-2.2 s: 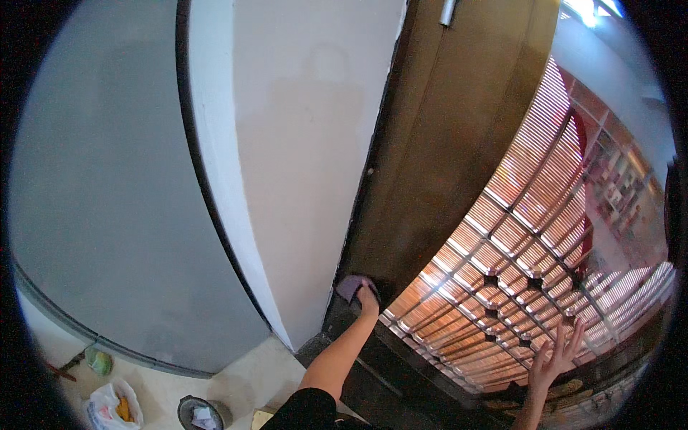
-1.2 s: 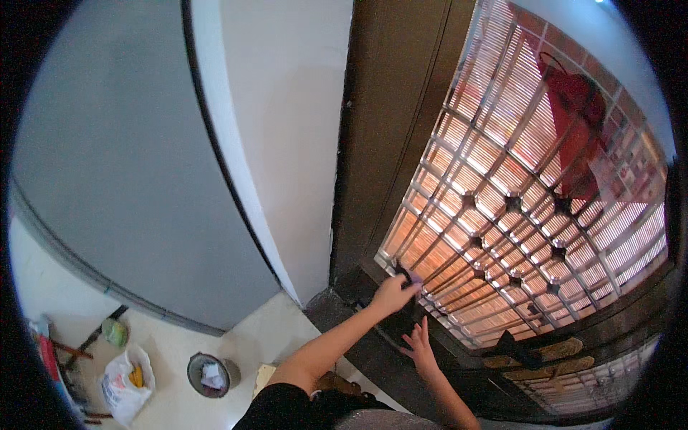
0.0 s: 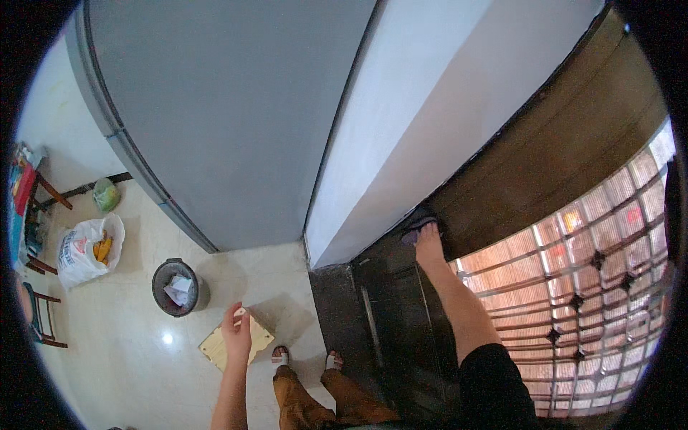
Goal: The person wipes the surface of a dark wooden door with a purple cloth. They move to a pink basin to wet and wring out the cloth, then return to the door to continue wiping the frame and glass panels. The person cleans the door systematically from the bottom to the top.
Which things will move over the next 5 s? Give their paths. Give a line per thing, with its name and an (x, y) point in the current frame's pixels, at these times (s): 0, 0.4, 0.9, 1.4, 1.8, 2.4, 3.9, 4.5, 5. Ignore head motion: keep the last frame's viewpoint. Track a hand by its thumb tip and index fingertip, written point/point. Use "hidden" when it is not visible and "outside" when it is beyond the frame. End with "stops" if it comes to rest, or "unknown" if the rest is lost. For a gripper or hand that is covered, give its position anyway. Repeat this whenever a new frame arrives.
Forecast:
purple cloth: (419, 228) (401, 257) (445, 197) (374, 248) (365, 252) (408, 240) (487, 408) (498, 409) (436, 388)
left hand: (248, 314)/(240, 303) (285, 299)/(283, 288) (379, 220)/(397, 205) (384, 210)/(404, 202) (385, 210)/(402, 201) (384, 212)/(396, 193) (377, 201)/(394, 187) (380, 200)/(396, 187) (379, 200)/(396, 194)
right hand: (415, 242)/(420, 229) (405, 263)/(405, 256) (426, 219)/(430, 206) (369, 260)/(373, 250) (366, 260)/(367, 256) (400, 259)/(402, 253) (480, 387)/(494, 388) (492, 400)/(509, 398) (426, 380)/(442, 378)

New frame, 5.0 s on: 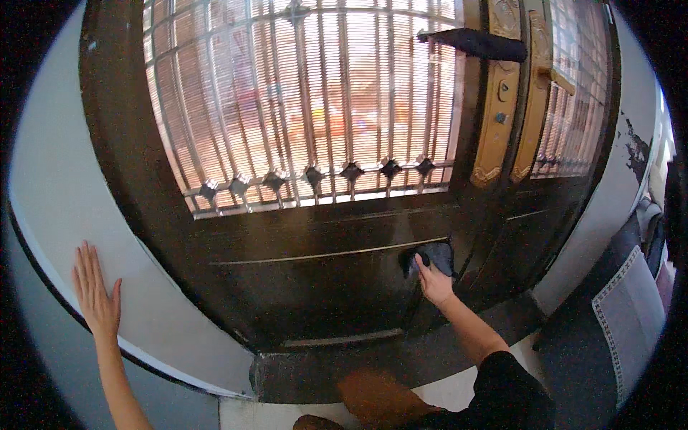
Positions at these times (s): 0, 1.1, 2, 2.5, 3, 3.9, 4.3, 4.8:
purple cloth: (432, 257) (389, 244) (467, 250) (478, 221) (496, 197) (476, 235) (454, 234) (442, 223)
left hand: (111, 278)/(90, 247) (111, 278)/(89, 247) (107, 275)/(90, 249) (153, 267)/(132, 227) (389, 237)/(394, 185) (362, 238)/(372, 187) (363, 239)/(376, 188) (371, 244)/(382, 195)
right hand: (417, 272)/(417, 249) (378, 248)/(386, 235) (454, 254)/(466, 234) (469, 229)/(483, 207) (496, 203)/(505, 170) (463, 248)/(460, 228) (448, 261)/(437, 244) (433, 253)/(419, 243)

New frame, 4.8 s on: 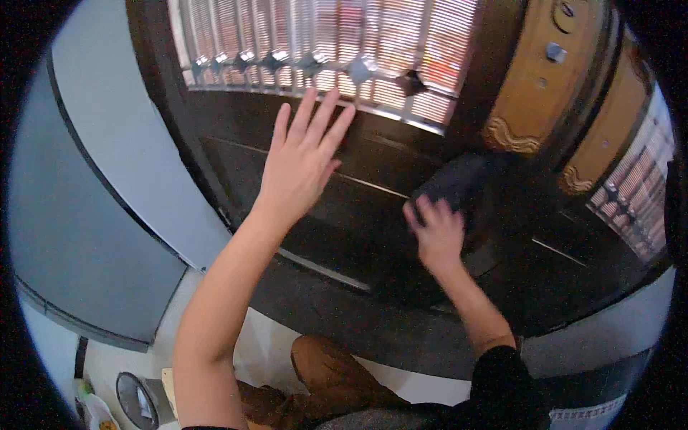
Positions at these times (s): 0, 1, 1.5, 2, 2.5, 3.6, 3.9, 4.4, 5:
purple cloth: (451, 191) (375, 284) (392, 211) (368, 257) (375, 245) (331, 242) (357, 188) (299, 231) (289, 216)
left hand: (330, 161)/(350, 104) (268, 299)/(266, 264) (263, 311)/(254, 277) (247, 324)/(232, 292) (281, 301)/(276, 280) (354, 249)/(349, 241) (379, 208)/(366, 190) (317, 229)/(316, 223) (302, 206)/(289, 202)
right hand: (424, 220)/(411, 198) (389, 298)/(385, 288) (375, 240)/(358, 222) (388, 270)/(369, 263) (374, 260)/(356, 252) (413, 254)/(437, 231) (402, 242)/(433, 218) (397, 240)/(429, 212) (399, 236)/(432, 202)

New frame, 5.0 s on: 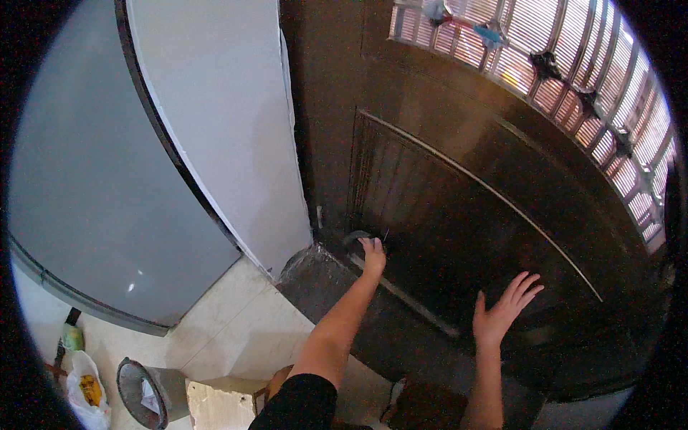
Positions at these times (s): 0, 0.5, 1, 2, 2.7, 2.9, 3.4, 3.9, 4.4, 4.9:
purple cloth: (362, 241) (372, 153) (336, 110) (322, 204) (325, 209) (313, 141) (315, 200) (312, 209) (349, 253) (325, 213)
left hand: (380, 235)/(363, 225) (406, 179)/(383, 153) (363, 139)/(343, 109) (333, 214)/(324, 202) (339, 212)/(330, 197) (340, 157)/(328, 130) (328, 201)/(321, 190) (322, 208)/(312, 194) (350, 251)/(345, 243) (350, 228)/(337, 205)
right hand: (485, 293)/(526, 272) (486, 294)/(529, 273) (479, 277)/(525, 272) unknown

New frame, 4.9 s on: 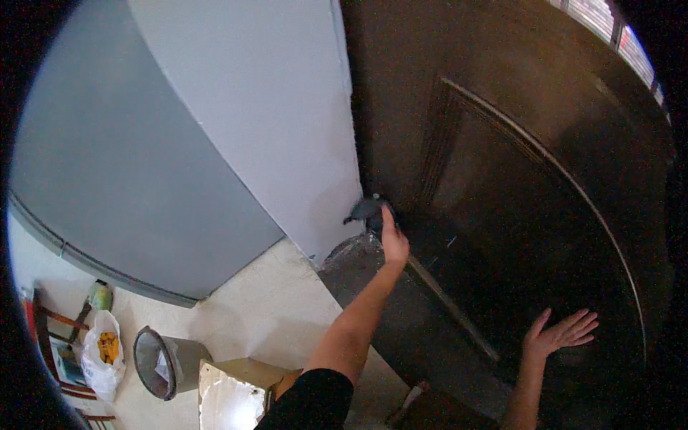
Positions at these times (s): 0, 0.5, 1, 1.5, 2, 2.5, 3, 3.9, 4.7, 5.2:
purple cloth: (372, 212) (407, 274) (395, 211) (386, 232) (384, 232) (396, 241) (394, 238) (417, 258) (433, 292) (420, 259)
left hand: (394, 230)/(385, 206) (408, 264)/(412, 247) (253, 135)/(250, 87) (246, 118)/(230, 60) (251, 126)/(210, 53) (246, 138)/(205, 68) (222, 109)/(181, 45) (279, 133)/(251, 69) (284, 129)/(260, 71) (281, 134)/(259, 82)
right hand: (555, 308)/(586, 306) (406, 277)/(415, 257) (400, 231)/(393, 213) (395, 246)/(391, 237) (386, 253)/(384, 245) (406, 253)/(402, 241) (403, 254)/(397, 239) (440, 262)/(431, 249) (424, 303)/(418, 295) (428, 277)/(421, 265)

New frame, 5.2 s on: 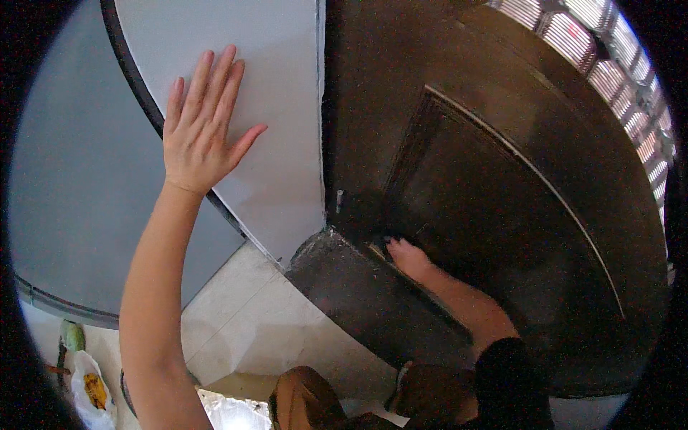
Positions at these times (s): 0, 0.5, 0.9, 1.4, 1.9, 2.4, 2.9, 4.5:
purple cloth: (391, 241) (383, 245) (490, 206) (407, 273) (426, 268) (502, 220) (494, 281) (507, 254)
left hand: (261, 123)/(242, 60) (265, 129)/(252, 74) (261, 133)/(252, 80) (266, 131)/(261, 76) (267, 133)/(257, 75) (265, 138)/(249, 82) (280, 135)/(266, 68) (513, 262)/(503, 250)
right hand: (402, 257)/(393, 247) (399, 255)/(394, 242) (483, 243)/(479, 222) (423, 286)/(416, 275) (437, 282)/(434, 272) (485, 257)/(483, 240) (510, 301)/(502, 287) (619, 273)/(635, 258)

